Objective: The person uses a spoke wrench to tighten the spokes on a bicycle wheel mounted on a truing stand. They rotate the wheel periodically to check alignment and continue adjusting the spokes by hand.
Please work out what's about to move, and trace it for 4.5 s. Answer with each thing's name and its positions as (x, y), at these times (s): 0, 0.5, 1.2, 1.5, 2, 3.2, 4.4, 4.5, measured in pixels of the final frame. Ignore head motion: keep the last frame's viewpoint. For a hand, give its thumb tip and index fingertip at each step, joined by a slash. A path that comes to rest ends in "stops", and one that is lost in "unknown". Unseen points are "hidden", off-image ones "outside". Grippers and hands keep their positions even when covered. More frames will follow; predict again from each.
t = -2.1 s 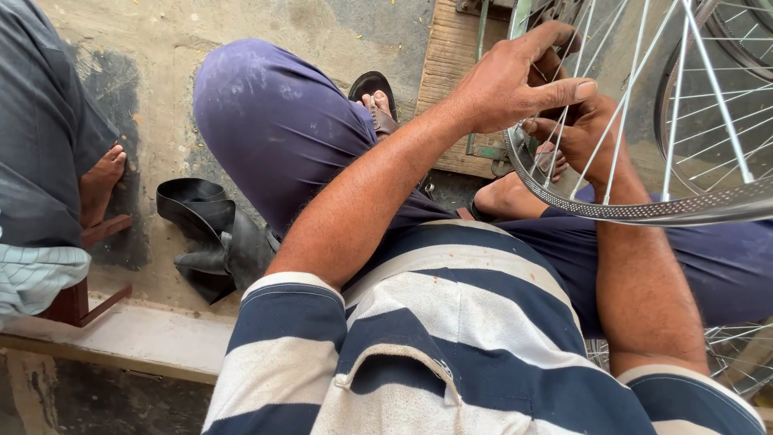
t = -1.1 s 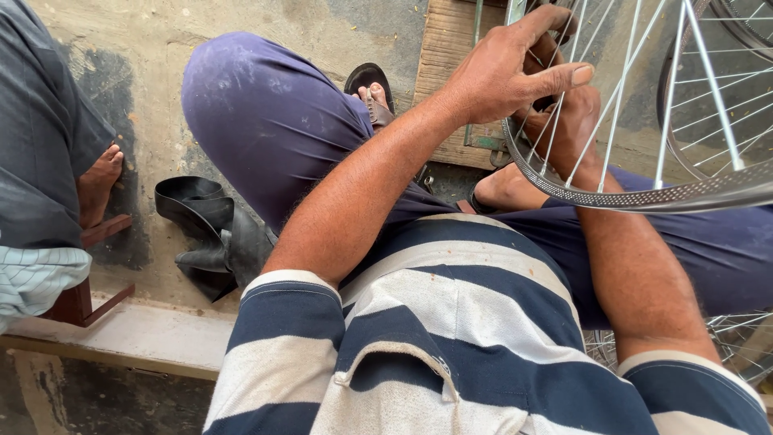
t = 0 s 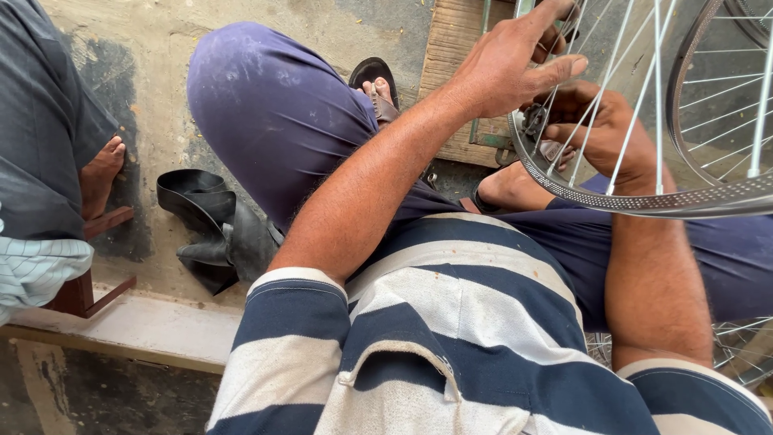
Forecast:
silver spoked bicycle wheel: (652, 94) (651, 93) (654, 97) (663, 89) (669, 82) outside outside (752, 12)
small metal spoke wrench: (534, 120) (527, 108) (544, 104) (537, 100) (531, 104) (524, 111) hidden hidden
left hand: (580, 66)/(575, 3) (578, 66)/outside (559, 41)/(555, 10) (551, 60)/(549, 48) (551, 65)/(547, 50) (538, 89)/(532, 73) (641, 191)/(695, 103) (645, 181)/(694, 105)
right hand: (548, 132)/(542, 99) (525, 112)/(538, 99) (554, 103)/(549, 85) (535, 101)/(535, 86) (530, 116)/(534, 86) (518, 128)/(519, 102) (511, 102)/(520, 82) (513, 105)/(523, 84)

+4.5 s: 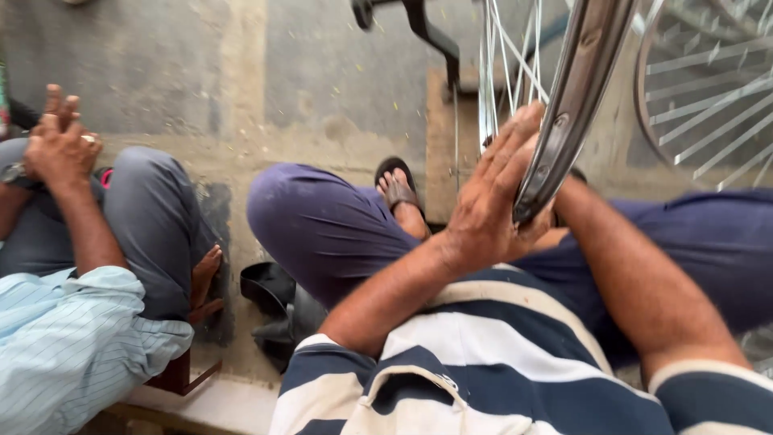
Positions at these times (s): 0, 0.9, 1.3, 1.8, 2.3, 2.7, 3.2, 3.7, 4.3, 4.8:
silver spoked bicycle wheel: (553, 79) (581, 126) (566, 124) (572, 130) (582, 147) (580, 147) (583, 149) (568, 135) (579, 135) (584, 134)
small metal spoke wrench: hidden (493, 161) (494, 159) (505, 138) (516, 129) (526, 122) (527, 117) (490, 156) stops
left hand: (551, 199)/(532, 142) (512, 255)/(501, 222) (536, 253)/(520, 202) (544, 241)/(528, 210) (486, 228)/(483, 205) (486, 225)/(482, 204) (482, 220)/(484, 204) (485, 107)/(474, 77) (498, 115)/(487, 87) (498, 115)/(487, 88)
right hand: (482, 160)/(490, 143) (471, 179)/(504, 159) (476, 180)/(487, 151) (492, 148)/(510, 130) (514, 127)/(537, 110) (520, 127)/(536, 114) (514, 128)/(532, 115) (497, 161)/(491, 142) (494, 163)/(491, 145) (489, 169)/(482, 149)

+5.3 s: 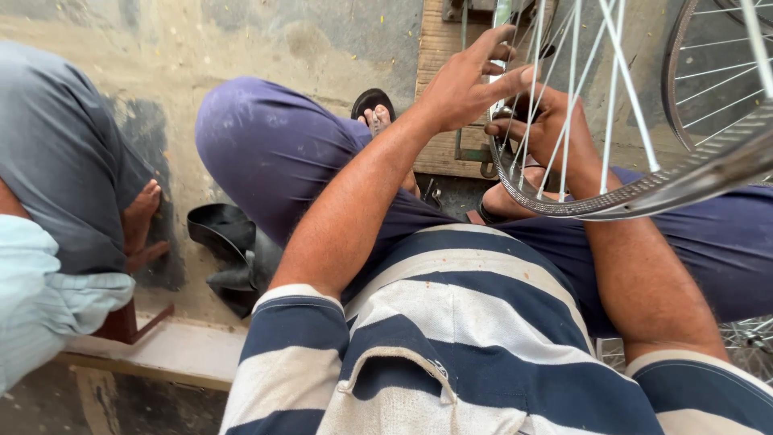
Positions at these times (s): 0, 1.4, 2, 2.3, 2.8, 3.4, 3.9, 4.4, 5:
silver spoked bicycle wheel: (634, 97) (608, 105) (607, 109) (603, 113) (601, 112) (628, 114) (622, 120) outside outside
left hand: (527, 79)/(510, 25) (536, 93)/(521, 44) (536, 95)/(524, 46) (535, 98)/(525, 52) (535, 98)/(524, 52) (530, 95)/(517, 51) (525, 99)/(516, 55) (526, 103)/(514, 65) (523, 88)/(498, 51)
right hand: (496, 119)/(504, 101) (486, 131)/(495, 110) (509, 120)/(508, 104) (495, 135)/(512, 104) (490, 140)/(506, 110) (507, 125)/(506, 105) (493, 131)/(509, 96) (512, 117)/(507, 102) (489, 144)/(498, 109)

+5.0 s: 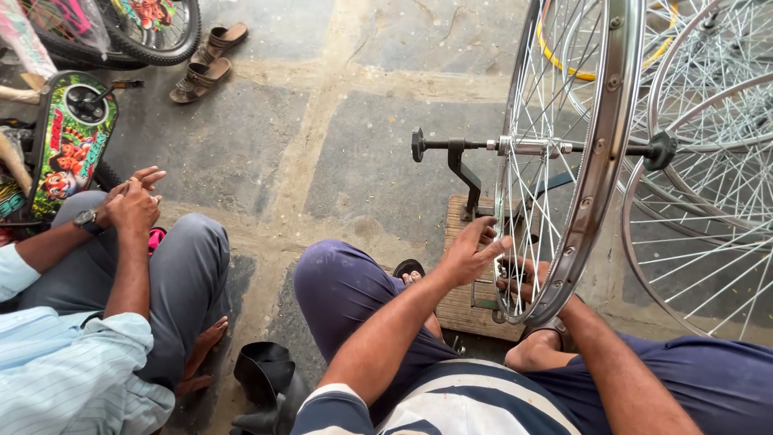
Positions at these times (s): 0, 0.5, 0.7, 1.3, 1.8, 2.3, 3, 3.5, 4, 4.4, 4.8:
silver spoked bicycle wheel: (565, 147) (566, 172) (575, 227) (582, 251) (583, 254) (585, 252) (564, 238) (572, 255) (582, 259) stops
small metal spoke wrench: (505, 267) (544, 247) (563, 237) (562, 232) (559, 235) (562, 241) (543, 256) (529, 267) hidden hidden hidden
left hand: (510, 241)/(494, 220) (568, 310)/(562, 272) (519, 327)/(530, 302) (507, 313)/(505, 299) (508, 316)/(505, 299) (513, 320)/(506, 296) (542, 241)/(554, 210) (523, 245)/(506, 215) (538, 246)/(525, 219) stops
right hand: (498, 286)/(504, 261) (583, 241)/(562, 235) (569, 246)/(565, 231) (549, 241)/(564, 217) (547, 244)/(558, 228) (545, 245)/(553, 229) (563, 242)/(553, 218) (525, 273)/(525, 258) (518, 274)/(520, 258) (517, 272)/(517, 269) (509, 261)/(513, 255)

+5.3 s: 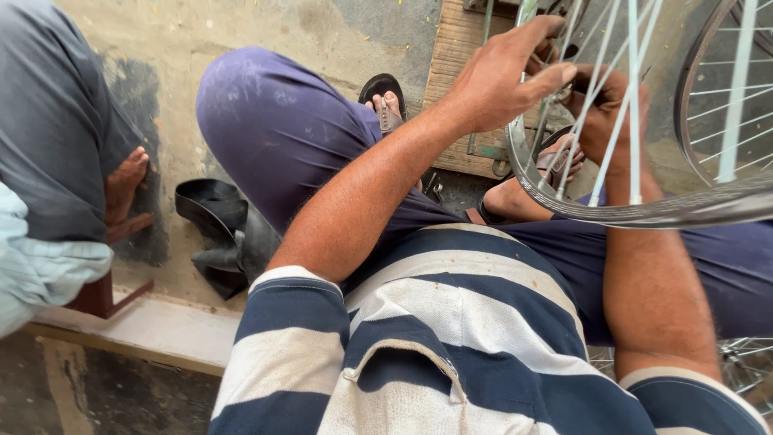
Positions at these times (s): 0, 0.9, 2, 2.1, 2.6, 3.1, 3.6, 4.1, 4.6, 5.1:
silver spoked bicycle wheel: (650, 103) (663, 121) outside outside outside outside (669, 37) (659, 100) (658, 107) (676, 108)
small metal spoke wrench: hidden hidden (527, 119) (531, 120) (523, 116) (567, 92) (610, 68) (617, 59) stops
left hand: (568, 72)/(559, 22) (563, 80)/(560, 32) (559, 93)/(541, 48) (559, 92)/(540, 48) (556, 88)/(538, 48) (678, 132)/(675, 72) (522, 201)/(535, 166) (519, 191)/(525, 164) (516, 184)/(521, 162) (552, 212)/(551, 183)
right hand: (562, 87)/(566, 73) (548, 109)/(544, 90) (554, 95)/(528, 106) (514, 142)/(527, 101) (514, 140)/(525, 108) (544, 108)/(550, 102) (598, 80)/(606, 70) (597, 68)/(624, 41) (596, 71)/(613, 53) (595, 72)/(612, 52)

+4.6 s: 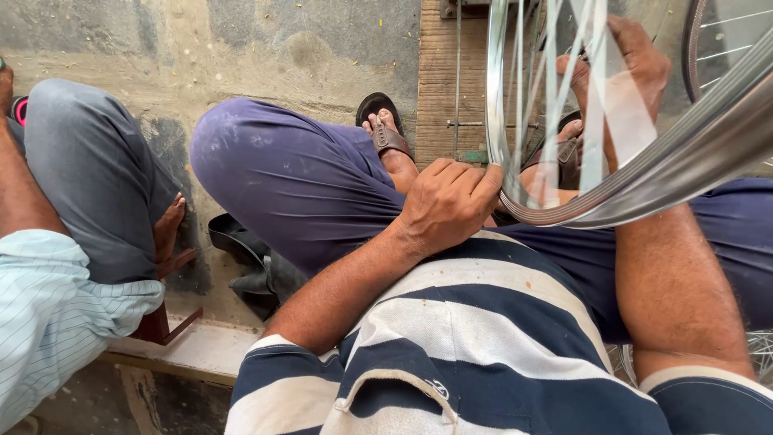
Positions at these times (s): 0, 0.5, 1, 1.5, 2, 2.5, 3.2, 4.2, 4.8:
silver spoked bicycle wheel: (628, 94) (630, 103) (625, 108) (639, 63) (640, 70) (639, 65) (635, 71) (668, 90) (641, 95)
small metal spoke wrench: (582, 51) (581, 49) (567, 56) (526, 97) (519, 107) (517, 105) (522, 101) (556, 61) (578, 49)
left hand: (495, 190)/(495, 169) (521, 223)/(513, 195) (514, 218)/(510, 192) (542, 31)/outside (554, 54)/outside (553, 54)/outside (556, 65)/outside (551, 80)/(545, 44) (503, 176)/(502, 149)
right hand: (564, 62)/(583, 37) (562, 64)/(579, 37) (548, 73)/(571, 44) (523, 119)/(523, 82) (530, 120)/(513, 94) (519, 118)/(524, 96) (521, 92)/(521, 85) (542, 75)/(556, 56) (568, 56)/(593, 36)

